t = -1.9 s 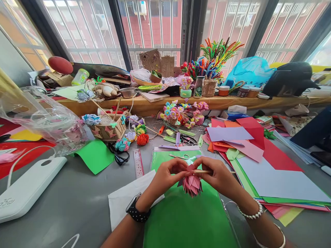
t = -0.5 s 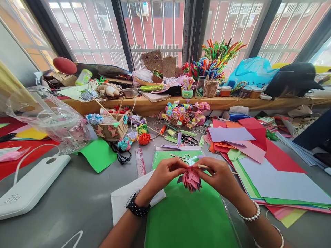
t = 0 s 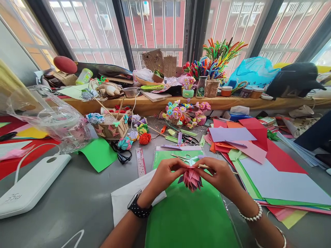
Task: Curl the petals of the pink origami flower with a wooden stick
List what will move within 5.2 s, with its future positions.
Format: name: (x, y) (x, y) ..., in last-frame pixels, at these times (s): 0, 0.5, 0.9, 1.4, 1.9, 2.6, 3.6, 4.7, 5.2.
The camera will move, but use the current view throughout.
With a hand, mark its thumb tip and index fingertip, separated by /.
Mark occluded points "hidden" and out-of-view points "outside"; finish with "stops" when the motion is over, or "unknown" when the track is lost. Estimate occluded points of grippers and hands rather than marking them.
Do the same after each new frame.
pink origami flower: (191, 178) (191, 177) (191, 172) (191, 170) (192, 173) (192, 173) (190, 168) (187, 163) (186, 168)
wooden stick: (208, 167) (206, 169) (209, 167) (211, 168) (209, 170) (212, 170) (216, 171) (217, 159) (217, 171)
left hand: (189, 170)/(190, 170) (189, 169)/(190, 168) (188, 166)/(192, 162) (196, 182)/(194, 163) (198, 184)/(197, 168) (196, 188)/(195, 167) (196, 181)/(193, 162) (188, 167)/(187, 156) (182, 161)/(187, 161)
right hand: (196, 168)/(193, 168) (194, 169)/(191, 169) (197, 165)/(195, 164) (201, 165)/(195, 161) (201, 167)/(194, 166) (201, 167)/(195, 166) (201, 166)/(193, 161) (207, 157)/(198, 146) (198, 172)/(194, 166)

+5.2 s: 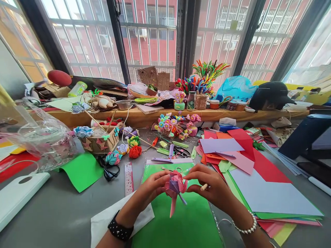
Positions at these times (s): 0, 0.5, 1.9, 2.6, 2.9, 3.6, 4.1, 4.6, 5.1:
pink origami flower: (175, 185) (180, 174) stops
left hand: (171, 176)/(177, 176) (179, 191)/(176, 163) (179, 183)/(174, 167) (181, 184)/(176, 168) (179, 185)/(175, 166) (178, 183)/(177, 184) (177, 182)/(177, 183) stops
right hand: (187, 188)/(184, 182) (183, 183)/(182, 185) (185, 182)/(185, 183) (183, 184)/(181, 186) (185, 180)/(181, 182) (181, 183)/(178, 183) (181, 181)/(177, 182) (183, 181)/(177, 182) (182, 182)/(179, 184)

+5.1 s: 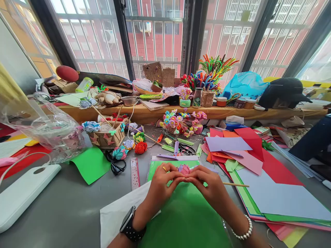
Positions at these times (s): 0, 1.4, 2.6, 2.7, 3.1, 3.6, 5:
left hand: (184, 178)/(185, 178) (189, 189)/(185, 165) (184, 181)/(187, 180) (185, 181)/(187, 180) (184, 181)/(186, 181) (182, 181)/(186, 183) (188, 186)/(187, 166)
right hand: (189, 179)/(185, 181) (191, 182)/(190, 187) (191, 180)/(188, 182) (191, 181)/(187, 182) (191, 179)/(189, 185) (188, 183)/(187, 188) (190, 184)/(190, 187)

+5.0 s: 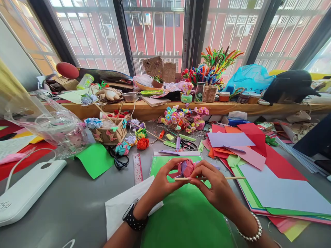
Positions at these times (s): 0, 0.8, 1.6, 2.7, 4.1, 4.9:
pink origami flower: (186, 169) (186, 169) (186, 167) (183, 171) (184, 171) (192, 179)
wooden stick: (210, 178) (210, 177) (213, 169) (213, 185) (212, 173) (217, 180)
left hand: (190, 181)/(188, 161) (189, 179)/(187, 160) (187, 178)/(184, 157) (177, 165)/(182, 157) (187, 182)/(187, 161) (195, 191)/(194, 166)
right hand: (191, 178)/(192, 181) (192, 179)/(192, 179) (203, 170)/(202, 170) (196, 179)/(191, 177) (198, 174)/(197, 176) (201, 172)/(195, 168)

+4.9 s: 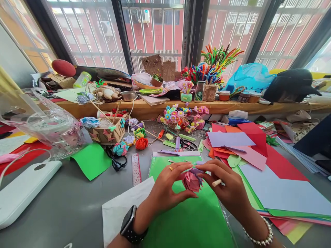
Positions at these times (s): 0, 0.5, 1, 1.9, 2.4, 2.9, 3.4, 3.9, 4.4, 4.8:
pink origami flower: (192, 180) (193, 185) (194, 185) (195, 205) (197, 217) (195, 212) (193, 214) (191, 208) (189, 199) (189, 196)
wooden stick: (218, 182) (212, 185) (210, 186) (213, 197) (214, 197) (209, 194) (208, 196) (205, 195) (205, 190) (204, 188)
left hand: (196, 193)/(194, 167) (190, 181)/(192, 173) (188, 180)/(190, 176) (192, 196)/(193, 200) (194, 202)/(194, 197) (193, 196)/(192, 192) (192, 199)/(190, 195) (189, 195)/(189, 192) (187, 189)/(187, 189) (185, 185)/(186, 186)
right hand: (201, 174)/(196, 169) (198, 176)/(192, 174) (196, 179)/(193, 176) (196, 197)/(199, 198) (198, 200)/(198, 196) (200, 198)/(197, 193) (202, 201)/(196, 196) (198, 197)/(194, 193) (198, 191)/(192, 190) (199, 188)/(191, 186)

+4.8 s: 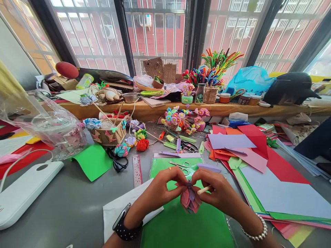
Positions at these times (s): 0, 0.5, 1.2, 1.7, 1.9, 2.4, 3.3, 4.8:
pink origami flower: (190, 198) (191, 195) (191, 195) (191, 189) (191, 187) (189, 184) (190, 182) (189, 187)
wooden stick: (205, 190) (207, 192) (208, 189) (213, 190) (207, 188) (211, 187) (213, 189) (212, 183)
left hand: (186, 187)/(188, 187) (184, 185)/(186, 188) (185, 186)/(186, 187) (185, 180)/(189, 182) (185, 181)/(190, 183) (183, 180)/(188, 179) (185, 181)/(189, 180) (193, 182)/(189, 183)
right hand: (200, 190)/(192, 188) (194, 184)/(191, 186) (195, 185)/(191, 187) (195, 184)/(191, 185) (195, 181)/(191, 180) (195, 180)/(190, 178) (195, 181)/(192, 180) (199, 177)/(193, 177)

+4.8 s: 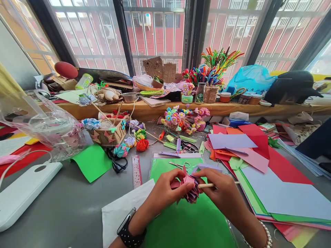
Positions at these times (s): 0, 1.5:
pink origami flower: (189, 188) (185, 200)
wooden stick: (213, 185) (219, 206)
left hand: (194, 184)/(189, 184) (188, 180)/(183, 184)
right hand: (199, 178)/(193, 178) (197, 192)/(193, 194)

